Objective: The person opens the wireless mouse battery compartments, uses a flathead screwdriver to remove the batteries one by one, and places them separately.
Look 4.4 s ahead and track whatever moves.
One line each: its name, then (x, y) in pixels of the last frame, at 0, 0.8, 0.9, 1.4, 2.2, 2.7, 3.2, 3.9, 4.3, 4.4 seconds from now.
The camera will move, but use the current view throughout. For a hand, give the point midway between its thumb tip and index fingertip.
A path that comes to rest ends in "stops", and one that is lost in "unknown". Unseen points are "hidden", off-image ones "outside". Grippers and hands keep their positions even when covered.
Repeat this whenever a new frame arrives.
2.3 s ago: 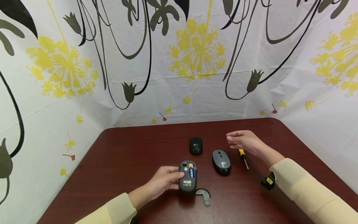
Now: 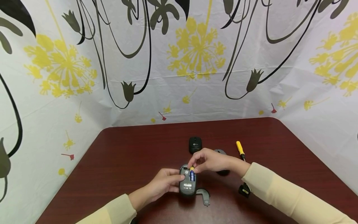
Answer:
dark wireless mouse with gray underside: (188, 180) (188, 180) (187, 179) (185, 178) (182, 176) (181, 174) (173, 167) (146, 152) (138, 152) (137, 152)
blue and yellow battery: (192, 174) (194, 162) (195, 161) (209, 160) (218, 186) (218, 195) stops
left hand: (189, 177) (189, 177) (189, 176) (186, 175) (183, 173) (181, 171) (173, 165) (146, 150) (137, 149) (136, 149)
right hand: (194, 170) (197, 158) (199, 157) (208, 154) (217, 182) (218, 190) (219, 192) stops

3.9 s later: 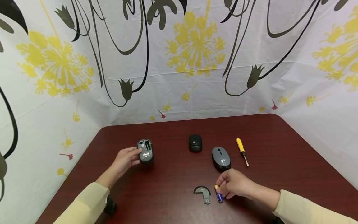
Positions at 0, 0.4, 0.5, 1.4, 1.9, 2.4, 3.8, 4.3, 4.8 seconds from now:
dark wireless mouse with gray underside: (145, 151) (137, 151) (136, 152) (133, 153) stops
left hand: (145, 149) (136, 148) (135, 148) (132, 149) (132, 149) (131, 150) (140, 142) (173, 148) (203, 159)
right hand: (220, 190) (222, 191) (222, 191) (222, 190) (222, 191) (222, 191) (223, 181) (229, 156) (232, 154)

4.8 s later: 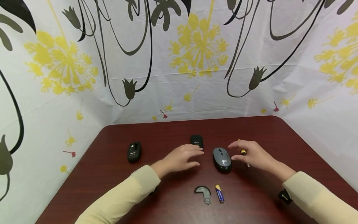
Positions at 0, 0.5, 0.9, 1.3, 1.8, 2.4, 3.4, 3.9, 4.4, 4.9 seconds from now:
gray-topped black wireless mouse: (222, 160) (222, 160) (223, 160) (223, 160) (223, 160) (222, 157) (211, 152) (205, 158) (198, 165) (196, 169)
black curved battery cover: hidden hidden hidden hidden hidden hidden (213, 146) (208, 147) (202, 154) (199, 159)
left hand: (204, 158) (217, 160) (220, 161) (222, 161) (222, 161) (221, 157) (209, 146) (201, 150) (198, 159) (197, 164)
right hand: (233, 154) (233, 160) (233, 161) (232, 161) (231, 161) (230, 157) (221, 148) (214, 148) (207, 152) (204, 155)

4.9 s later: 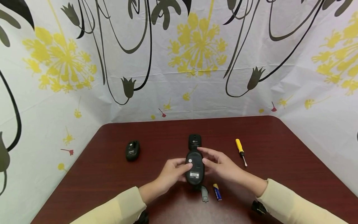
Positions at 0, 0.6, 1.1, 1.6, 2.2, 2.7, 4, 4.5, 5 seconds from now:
black curved battery cover: (198, 157) (197, 159) (196, 159) (196, 157) (195, 152) (203, 142) (203, 166) stops
right hand: (203, 154) (197, 157) (195, 160) (195, 158) (198, 152) (209, 141) (206, 165) stops

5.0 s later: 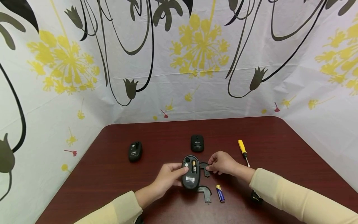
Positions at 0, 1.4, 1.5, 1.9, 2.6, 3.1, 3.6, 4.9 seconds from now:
yellow-handled flathead screwdriver: (244, 152) (244, 152) (244, 152) (244, 152) (244, 152) (244, 154) (244, 154) (213, 142)
right hand: (211, 167) (226, 146) (230, 143) (244, 139) (246, 143) (243, 146) (242, 145) (216, 129)

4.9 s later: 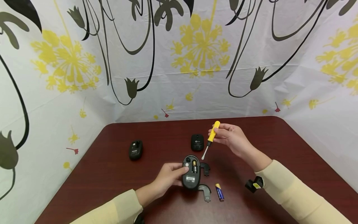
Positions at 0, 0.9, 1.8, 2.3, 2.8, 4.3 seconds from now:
yellow-handled flathead screwdriver: (211, 139) (200, 144) (195, 153) (197, 148) (201, 146) (200, 149)
right hand: (216, 128) (205, 136) (196, 149) (200, 139) (204, 133) (204, 141)

